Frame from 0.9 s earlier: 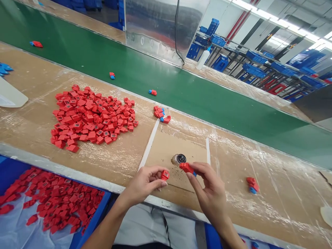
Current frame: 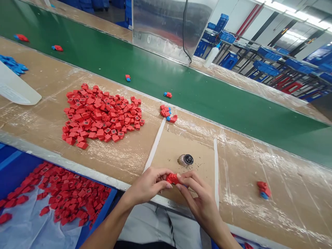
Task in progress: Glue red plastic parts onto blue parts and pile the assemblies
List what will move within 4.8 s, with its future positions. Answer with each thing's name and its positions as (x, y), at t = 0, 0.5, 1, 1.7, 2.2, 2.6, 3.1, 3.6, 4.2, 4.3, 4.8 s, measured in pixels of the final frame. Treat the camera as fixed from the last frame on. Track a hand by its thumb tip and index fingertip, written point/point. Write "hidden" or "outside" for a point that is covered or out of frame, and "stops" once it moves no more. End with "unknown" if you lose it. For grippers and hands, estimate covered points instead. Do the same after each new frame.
red and blue plastic part: (175, 179) (206, 180) hidden hidden (256, 184) stops
small red plastic cap: (170, 178) (198, 177) hidden hidden (250, 177) stops
red and blue plastic part: (168, 95) (168, 95) (168, 95) (185, 96) (232, 143) (224, 171) (208, 165) (204, 165) (211, 168) (209, 174) (185, 185)
small red plastic cap: hidden hidden (77, 144) (119, 154) (154, 166) (166, 171) (166, 170) (167, 169) (169, 172) (169, 174) (170, 176)
left hand: (172, 185)/(178, 183) (160, 187)/(163, 166) (87, 143)/(81, 150) (123, 150)/(122, 151) (161, 166)/(161, 160) (176, 174)/(177, 170) (174, 176)/(173, 168) (173, 176)/(172, 167) (174, 182)/(174, 174) (174, 184)/(175, 176) (175, 185)/(177, 176)
right hand: (181, 184)/(177, 185) (212, 188)/(210, 180) (240, 147)/(241, 141) (183, 104)/(183, 103) (206, 147)/(200, 137) (204, 165)/(198, 158) (200, 165)/(193, 158) (200, 165)/(192, 158) (204, 166)/(199, 156) (202, 171)/(196, 161) (185, 183)/(178, 172)

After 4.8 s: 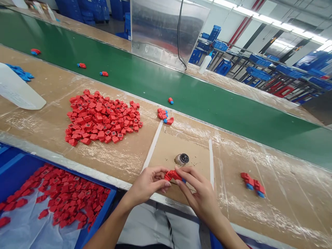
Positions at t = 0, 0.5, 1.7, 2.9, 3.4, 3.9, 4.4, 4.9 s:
red and blue plastic part: (177, 176) (172, 180) hidden (246, 180) stops
small red plastic cap: (168, 176) (167, 180) hidden (240, 174) stops
red and blue plastic part: (171, 101) (171, 101) (171, 101) (229, 170) (205, 160) (198, 159) (191, 159) (195, 157)
small red plastic cap: hidden hidden (113, 143) (155, 163) (162, 167) (162, 167) (162, 167) (167, 170)
left hand: (172, 182)/(173, 174) (169, 186)/(175, 179) (119, 142)/(115, 145) (159, 164)/(153, 166) (167, 172)/(168, 166) (167, 172)/(168, 165) (166, 172)/(168, 162) (171, 177)/(172, 167)
right hand: (180, 180)/(173, 169) (176, 184)/(167, 176) (187, 112)/(188, 107) (211, 170)/(204, 160) (197, 162)/(193, 155) (192, 163)/(188, 159) (190, 162)/(184, 159) (193, 160)/(189, 155)

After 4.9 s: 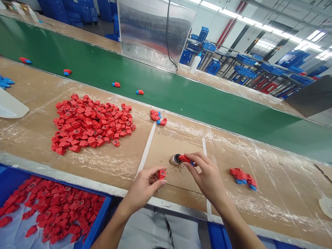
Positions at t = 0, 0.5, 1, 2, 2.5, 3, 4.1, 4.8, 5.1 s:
red and blue plastic part: (186, 160) (177, 172) (170, 178) (207, 174) hidden hidden (234, 176) stops
small red plastic cap: (162, 174) (163, 176) (162, 178) (200, 172) hidden hidden (227, 171) stops
red and blue plastic part: (140, 92) (140, 92) (140, 92) (140, 92) (140, 92) (161, 91) (192, 160) (184, 161) (183, 159)
small red plastic cap: (116, 143) (116, 143) (116, 143) (116, 143) (114, 144) hidden (159, 170) stops
left hand: (166, 180)/(167, 170) (167, 184)/(167, 179) (166, 186)/(170, 179) (144, 171)/(145, 161) (118, 144)/(115, 144) unknown
right hand: (187, 162)/(183, 157) (179, 176)/(174, 168) (173, 180)/(168, 174) (207, 177)/(206, 171) (207, 136)/(207, 133) (160, 100)/(163, 102) (187, 163)/(184, 159) (187, 164)/(183, 161) (188, 162)/(184, 159)

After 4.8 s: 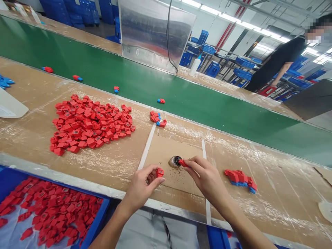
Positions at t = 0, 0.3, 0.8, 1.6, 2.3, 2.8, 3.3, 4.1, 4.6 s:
red and blue plastic part: (183, 163) (185, 162) (179, 159) (184, 159) (168, 177) (163, 183) (227, 165) (226, 170) (225, 172)
small red plastic cap: (160, 172) (160, 173) (160, 173) (159, 173) (161, 176) (160, 182) (218, 163) hidden hidden
red and blue plastic part: (161, 101) (161, 101) (161, 101) (161, 101) (161, 101) (161, 101) (161, 101) (196, 110) (198, 153)
small red plastic cap: hidden hidden hidden hidden hidden hidden hidden (118, 152) (146, 165)
left hand: (163, 177)/(163, 174) (163, 177)/(163, 174) (164, 177)/(164, 173) (163, 179)/(163, 172) (163, 183)/(168, 175) (160, 189)/(167, 184) (125, 145)/(124, 140) (123, 151)/(123, 152) (149, 166)/(149, 159)
right hand: (187, 166)/(182, 163) (188, 164)/(184, 161) (183, 161)/(179, 160) (186, 163)/(183, 158) (172, 180)/(166, 177) (168, 186)/(162, 187) (225, 168)/(224, 164) (192, 112)/(194, 113) (194, 156)/(188, 149)

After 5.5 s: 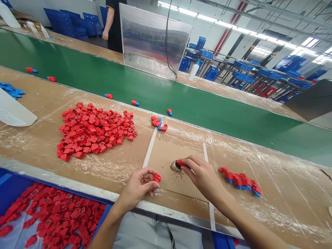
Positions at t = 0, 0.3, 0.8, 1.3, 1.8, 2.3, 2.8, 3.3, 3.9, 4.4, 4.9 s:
red and blue plastic part: (182, 163) (183, 164) (186, 163) (174, 182) (168, 187) (192, 174) (225, 152) stops
small red plastic cap: (157, 178) (164, 180) (164, 181) (165, 182) (163, 186) (184, 173) (220, 151) (221, 151) stops
red and blue plastic part: (170, 112) (170, 112) (170, 112) (170, 112) (170, 112) (170, 112) (170, 112) (200, 110) (233, 162) (210, 165) (192, 160)
small red plastic cap: hidden hidden hidden hidden hidden hidden hidden (132, 153) (148, 167) (153, 171) (156, 169)
left hand: (160, 183)/(158, 178) (167, 186)/(165, 181) (168, 187)/(166, 181) (168, 189)/(168, 182) (165, 192)/(169, 190) (149, 163)/(148, 155) (134, 138)/(129, 137) (135, 152)/(131, 153) (150, 169)/(151, 160) (157, 169)/(157, 160) (158, 172)/(158, 162)
right hand: (184, 165)/(180, 164) (184, 164)/(181, 163) (188, 165)/(184, 162) (175, 184)/(172, 180) (172, 190)/(166, 190) (196, 173)/(192, 169) (221, 142)/(221, 141) (197, 122)/(197, 121) (206, 156)/(201, 153) (198, 167)/(194, 160) (187, 162)/(182, 158)

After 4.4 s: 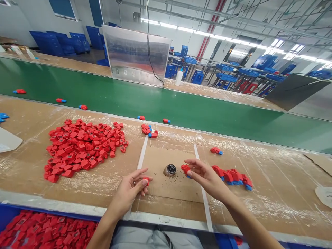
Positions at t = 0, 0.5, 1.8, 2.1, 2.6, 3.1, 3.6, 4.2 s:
red and blue plastic part: (186, 169) (175, 165) (173, 165) (176, 165) (175, 168) (170, 171) (170, 170) (165, 185)
small red plastic cap: (146, 181) (148, 179) (163, 186) (162, 188) (162, 188) (163, 189) stops
left hand: (149, 179)/(150, 169) (150, 181)/(151, 170) (166, 193)/(165, 186) (165, 193)/(164, 187) (166, 194)/(165, 187) (166, 195)/(166, 188) (166, 195)/(166, 188) (166, 197)/(169, 188)
right hand: (188, 171)/(185, 164) (178, 167)/(172, 164) (181, 164)/(176, 163) (185, 163)/(180, 164) (182, 171)/(178, 169) (180, 174)/(176, 174) (180, 173)/(177, 173) (175, 191)/(168, 187)

